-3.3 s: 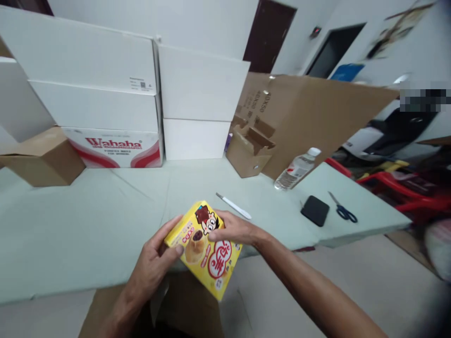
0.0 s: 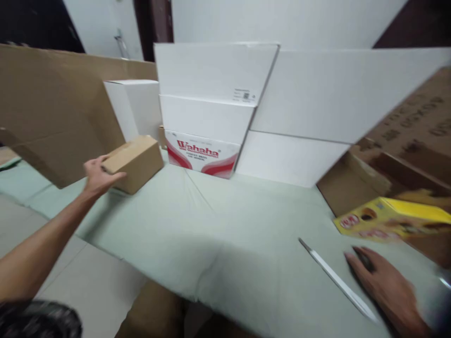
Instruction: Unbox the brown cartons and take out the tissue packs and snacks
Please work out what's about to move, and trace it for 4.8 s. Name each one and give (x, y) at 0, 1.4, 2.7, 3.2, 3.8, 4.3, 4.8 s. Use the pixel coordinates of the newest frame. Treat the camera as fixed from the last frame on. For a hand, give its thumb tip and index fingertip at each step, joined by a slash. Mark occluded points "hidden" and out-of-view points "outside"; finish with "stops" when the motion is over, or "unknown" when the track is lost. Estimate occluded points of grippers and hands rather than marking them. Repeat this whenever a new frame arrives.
small brown carton: (134, 163) (246, 275) (238, 260) (248, 263) (250, 277) (237, 295) (235, 284)
white utility knife: (338, 281) (375, 264) hidden (315, 269) (317, 277) (320, 289) hidden
left hand: (131, 167)/(113, 157) (206, 235)/(212, 208) (202, 229)/(208, 206) (201, 228)/(204, 202) (202, 242)/(197, 231) (199, 255)/(207, 249) (197, 255)/(223, 254)
right hand: (348, 253)/(348, 248) (380, 275)/(366, 269) unknown

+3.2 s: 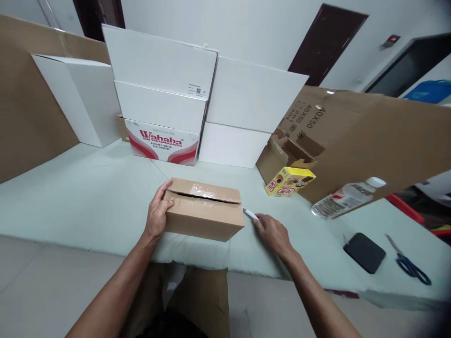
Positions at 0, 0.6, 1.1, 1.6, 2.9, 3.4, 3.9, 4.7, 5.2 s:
small brown carton: (204, 209) (205, 210) (201, 217) (200, 219) (204, 213) (204, 212) (203, 213) (199, 206) (207, 177)
purple tissue pack: hidden hidden (197, 208) (197, 208) (201, 205) (188, 203) (196, 200) (212, 180) (217, 221)
left hand: (171, 200)/(172, 181) (172, 207)/(168, 202) (170, 215)/(176, 211) (169, 218)/(189, 213) (173, 224)/(159, 187) (174, 223)/(159, 187) (173, 218)/(156, 187) (176, 205)/(155, 177) (191, 243)/(174, 200)
right hand: (257, 219)/(254, 217) (236, 220)/(238, 207) (231, 243)/(227, 230) (200, 216)/(209, 222) (215, 206)/(220, 206) (198, 203)/(207, 199) (209, 190)/(207, 197) (235, 173)/(226, 176) (254, 204)/(237, 209)

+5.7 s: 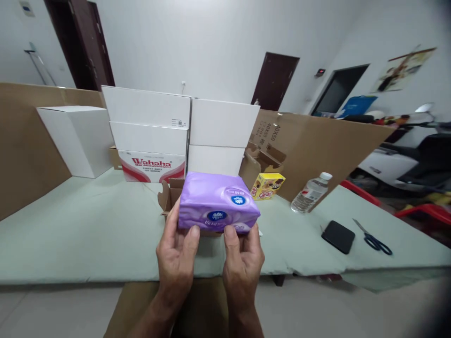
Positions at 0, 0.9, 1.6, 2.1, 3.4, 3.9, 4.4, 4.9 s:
small brown carton: (171, 195) (171, 195) (171, 195) (222, 196) (279, 188) (268, 179) (264, 173) (264, 173)
purple tissue pack: (217, 202) (199, 219) (156, 222) (140, 225) (204, 227) (206, 224) (213, 227) (255, 218)
left hand: (194, 222)/(180, 199) (176, 248)/(160, 219) (132, 238)/(123, 204) (117, 236)/(110, 212) (190, 232)/(180, 210) (194, 229)/(181, 210) (196, 238)/(185, 210) (206, 243)/(197, 221)

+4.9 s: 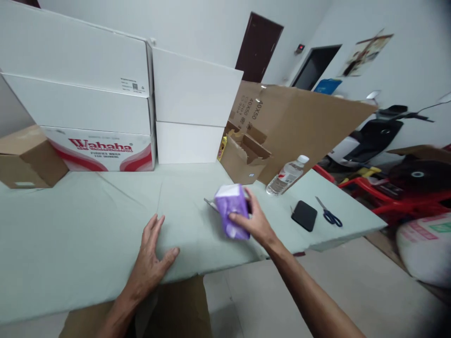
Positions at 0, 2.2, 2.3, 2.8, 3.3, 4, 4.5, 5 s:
white utility knife: (211, 204) (211, 204) (211, 204) (211, 204) (210, 204) (105, 202) (140, 194) (222, 194)
purple tissue pack: (233, 211) (247, 178) stops
small brown carton: (30, 158) outside outside (155, 210) (159, 208) (151, 213) (158, 210) (155, 210)
left hand: (175, 245)/(165, 218) outside outside (105, 224)/(115, 185) (111, 208)/(122, 184) (110, 210)/(122, 185) (109, 211)/(119, 188) (107, 210)/(117, 189)

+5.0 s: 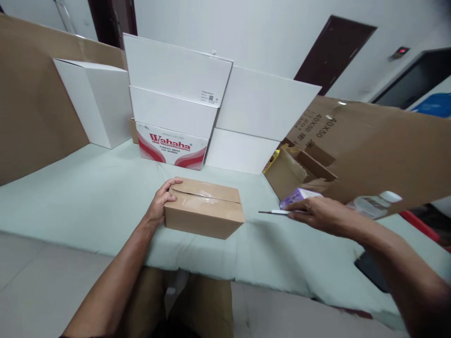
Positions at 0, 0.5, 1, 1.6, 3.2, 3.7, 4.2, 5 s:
white utility knife: (278, 212) (270, 232) (287, 248) stops
small brown carton: (204, 208) (206, 210) (210, 217) (199, 216) (203, 212) (199, 210) (198, 211) (206, 207)
purple tissue pack: hidden hidden (201, 207) (201, 207) (201, 203) (192, 201) (192, 202) (195, 191)
left hand: (174, 197)/(180, 182) (172, 196)/(168, 179) (154, 208)/(170, 212) (174, 219)/(188, 210) (177, 222)/(168, 187) (178, 221)/(167, 186) (179, 220)/(169, 187) (178, 211)/(165, 186)
right hand: (282, 209)/(281, 209) (270, 234)/(268, 227) (244, 236)/(233, 227) (216, 223)/(216, 217) (215, 216)/(207, 198) (199, 201)/(205, 203) (191, 195)/(197, 202) (204, 179)/(207, 189)

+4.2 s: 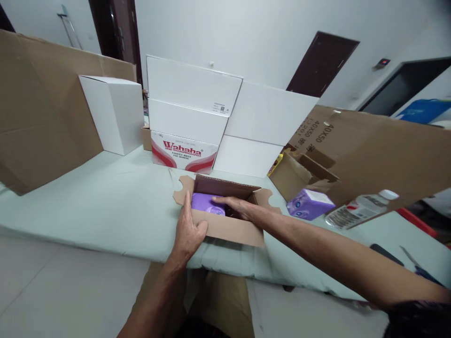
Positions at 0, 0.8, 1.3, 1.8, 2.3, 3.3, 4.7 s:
small brown carton: (223, 211) (229, 208) (228, 213) (237, 198) (237, 198) (237, 198) (235, 206)
purple tissue pack: (209, 205) (212, 195) (255, 194) (252, 211) (262, 215) (230, 222) (175, 217)
left hand: (201, 222)/(188, 191) (200, 213)/(185, 190) (201, 197)/(187, 181) (253, 230)/(221, 187) (244, 241)/(225, 204) (226, 248)/(201, 201) (168, 231)/(158, 198)
right hand: (209, 197)/(213, 205) (222, 183)/(223, 192) (276, 180)/(265, 186) (315, 217)/(275, 197) (283, 241)/(289, 216) (285, 267)/(281, 233) (257, 206)/(263, 218)

